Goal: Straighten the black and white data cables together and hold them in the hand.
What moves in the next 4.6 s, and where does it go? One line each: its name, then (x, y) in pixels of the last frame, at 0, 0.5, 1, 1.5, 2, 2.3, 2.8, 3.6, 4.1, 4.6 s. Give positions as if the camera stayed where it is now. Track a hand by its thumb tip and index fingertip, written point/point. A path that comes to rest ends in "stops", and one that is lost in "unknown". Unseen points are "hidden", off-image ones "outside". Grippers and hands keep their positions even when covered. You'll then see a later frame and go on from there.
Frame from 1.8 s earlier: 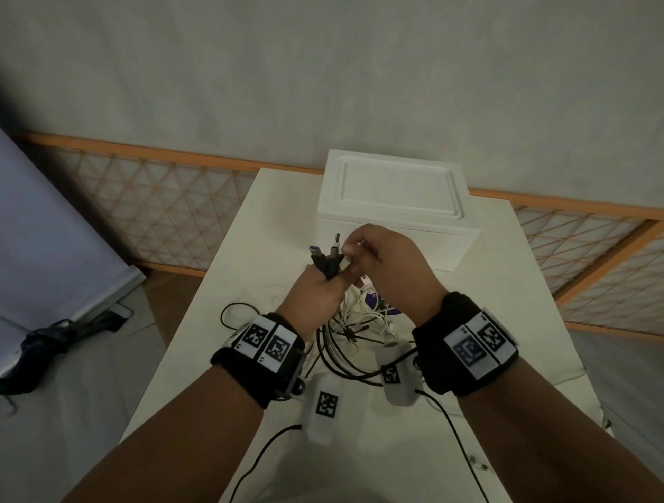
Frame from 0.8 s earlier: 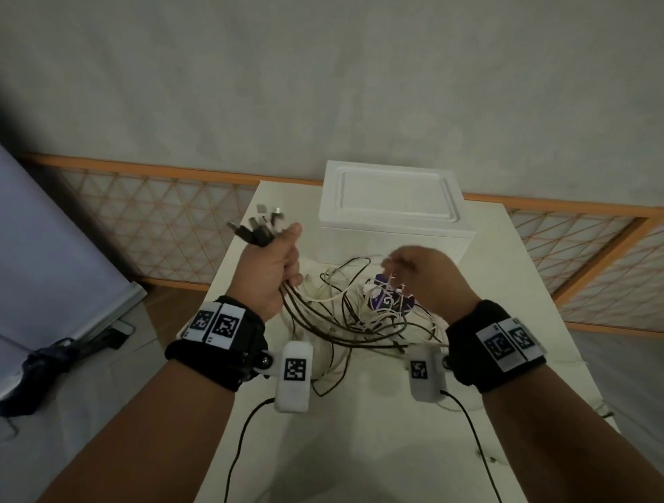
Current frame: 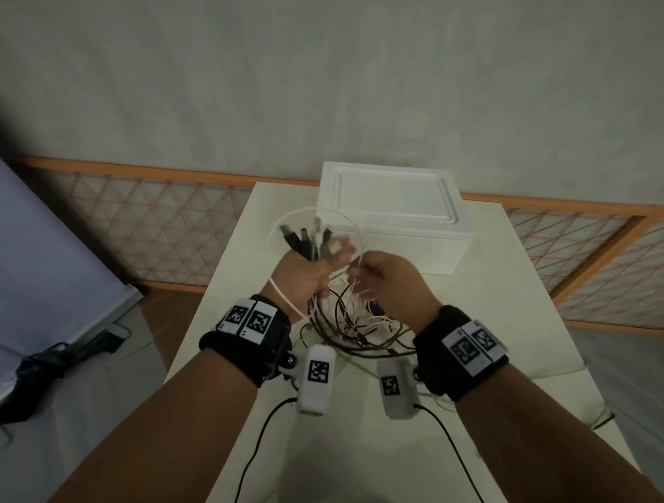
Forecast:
bundle of black and white data cables: (327, 327) (321, 314) (326, 355) (327, 352) (322, 377) (319, 359) (306, 298) (319, 361) (298, 345) (282, 349)
single white data cable: (301, 213) (307, 207) (274, 278) (221, 171) (496, 193) (509, 291) (556, 358) (556, 358) (556, 358) hidden
left hand: (355, 250)/(351, 249) (344, 246)/(350, 254) (349, 297)/(346, 301) (352, 307)/(345, 303) (304, 309)/(292, 316) (306, 285)/(287, 273) (287, 223)/(292, 265) (214, 298)/(203, 328) (301, 308)/(313, 303) (271, 294)/(293, 312)
right hand: (355, 271)/(353, 280) (337, 319)/(333, 301) (373, 239)/(367, 234) (371, 248)/(363, 252) (523, 176)/(510, 180) (521, 244)/(567, 244) (295, 312)/(302, 283) (398, 364)/(419, 363) (287, 360)/(279, 333) (290, 356)/(291, 345)

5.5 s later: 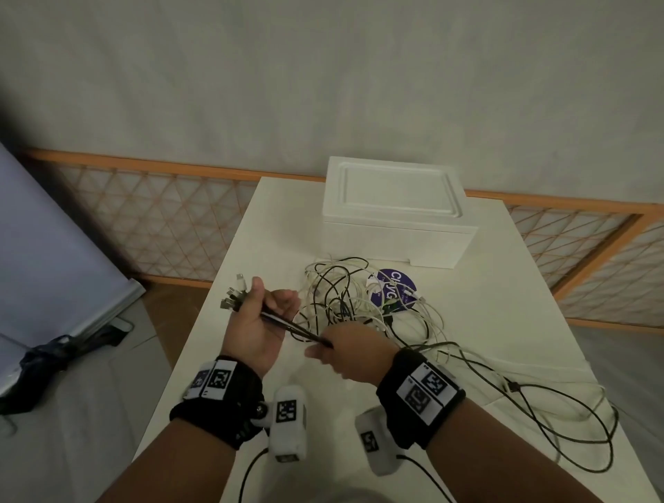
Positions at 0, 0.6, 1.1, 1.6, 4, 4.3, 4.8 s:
bundle of black and white data cables: (301, 331) (325, 339) (319, 353) (307, 335) (344, 322) (335, 333) (355, 362)
left hand: (266, 277)/(276, 306) (266, 285)/(275, 315) (166, 288)/(170, 323) (131, 284)/(135, 319) (211, 192)/(215, 244) (253, 196)/(264, 262) (192, 307)/(193, 330)
right hand: (304, 347)/(326, 357) (347, 348)/(361, 350) (438, 385)/(458, 382) (446, 353)/(435, 340) (419, 366)/(414, 275) (354, 362)/(353, 353) (521, 359)/(540, 392)

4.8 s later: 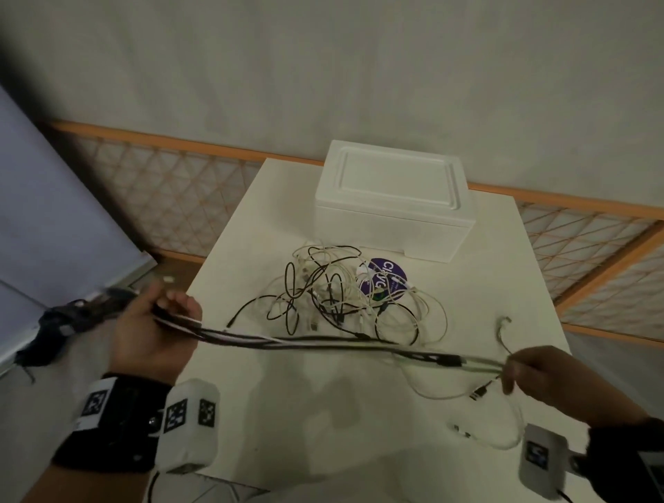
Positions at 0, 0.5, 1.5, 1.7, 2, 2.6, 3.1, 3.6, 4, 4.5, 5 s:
bundle of black and white data cables: (316, 343) (258, 395) (284, 349) (300, 315) (304, 296) (309, 342) (314, 333) (316, 342) (339, 369) (349, 357) (330, 357)
left hand: (165, 277)/(160, 298) (206, 330)/(209, 349) (264, 274)/(283, 279) (288, 246)/(302, 241) (254, 216)/(262, 235) (352, 265)/(350, 279) (299, 235)/(324, 239) (337, 266)/(342, 266) (325, 285)/(319, 286) (302, 289)/(293, 293) (324, 257)/(332, 283)
right hand: (490, 357)/(507, 392) (252, 339)/(254, 340) (300, 269)/(305, 282) (298, 253)/(299, 263) (328, 278)/(336, 289) (345, 265)/(354, 279) (383, 227)/(381, 242) (483, 151)/(472, 150) (648, 112)/(626, 111) (601, 157)/(586, 144) (302, 333)/(301, 280)

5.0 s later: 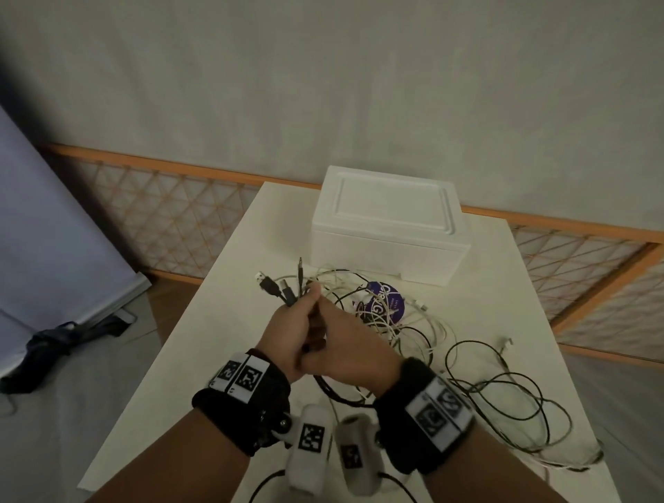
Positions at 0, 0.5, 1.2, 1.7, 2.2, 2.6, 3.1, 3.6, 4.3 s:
bundle of black and white data cables: (327, 388) (318, 370) (331, 426) (324, 427) (337, 367) (342, 356) (330, 345) (329, 364) (323, 376)
left hand: (320, 284)/(328, 310) (280, 298)/(273, 327) (242, 331)/(251, 359) (278, 323)/(290, 327) (357, 282)/(357, 295) (348, 271)/(347, 289) (289, 244)/(295, 260) (327, 277)/(324, 281) (353, 304)/(355, 309)
right hand: (298, 364)/(297, 307) (326, 390)/(346, 390) (407, 388)/(428, 404) (382, 359)/(384, 353) (357, 273)/(354, 248) (340, 311)/(333, 302) (361, 334)/(360, 339) (374, 280)/(360, 276) (365, 264)/(361, 263)

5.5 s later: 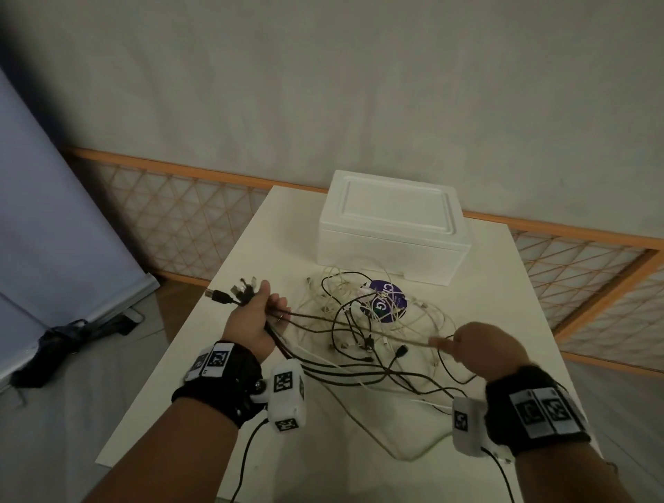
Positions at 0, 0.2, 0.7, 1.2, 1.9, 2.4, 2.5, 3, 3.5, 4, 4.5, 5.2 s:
bundle of black and white data cables: (327, 368) (326, 372) (326, 359) (319, 385) (295, 371) (301, 364) (299, 363) (303, 354) (307, 359) (278, 309) (311, 367) (313, 389)
left hand: (267, 282)/(273, 294) (286, 277)/(280, 294) (256, 276)/(268, 311) (284, 323)/(287, 315) (305, 321)/(317, 306) (300, 304)/(306, 293) (298, 302)/(304, 298) (285, 289)/(291, 303) (310, 322)/(307, 306) (305, 309)/(309, 315) (237, 303)/(234, 325) (279, 324)/(261, 326)
right hand: (428, 337)/(465, 362) (390, 352)/(395, 326) (346, 375)/(354, 369) (346, 361)/(349, 311) (301, 306)/(303, 277) (311, 302)/(304, 277) (300, 309)/(293, 273) (297, 323)/(302, 299) (299, 287)/(308, 284) (263, 330)/(291, 291) (360, 388)/(383, 386) (376, 336)/(367, 334)

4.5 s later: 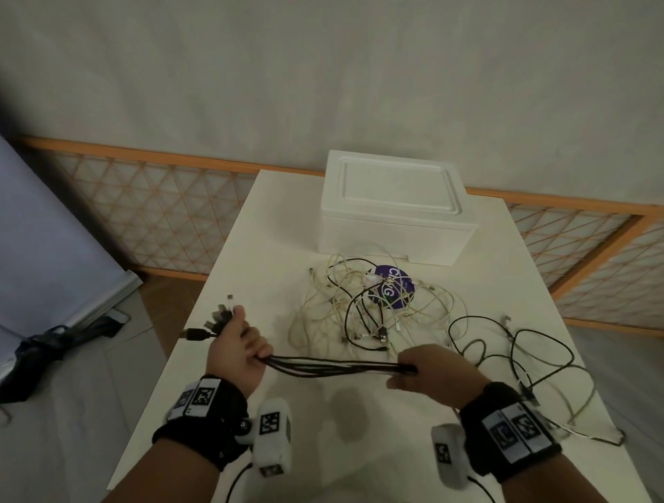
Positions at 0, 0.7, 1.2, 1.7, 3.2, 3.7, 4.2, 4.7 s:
bundle of black and white data cables: (332, 367) (335, 388) (340, 362) (345, 354) (328, 332) (328, 353) (348, 342) (343, 329)
left hand: (243, 305)/(244, 330) (291, 323)/(273, 328) (294, 294)/(287, 308) (336, 278)/(335, 268) (237, 241)/(240, 266) (278, 257)/(265, 271) (364, 284)/(360, 291) (271, 251)/(279, 266)
right hand: (385, 384)/(407, 380) (390, 325)/(379, 323) (393, 258)/(382, 258) (357, 260)/(361, 264) (370, 307)/(368, 309) (400, 278)/(397, 280) (390, 215)/(370, 210) (435, 264)/(446, 268)

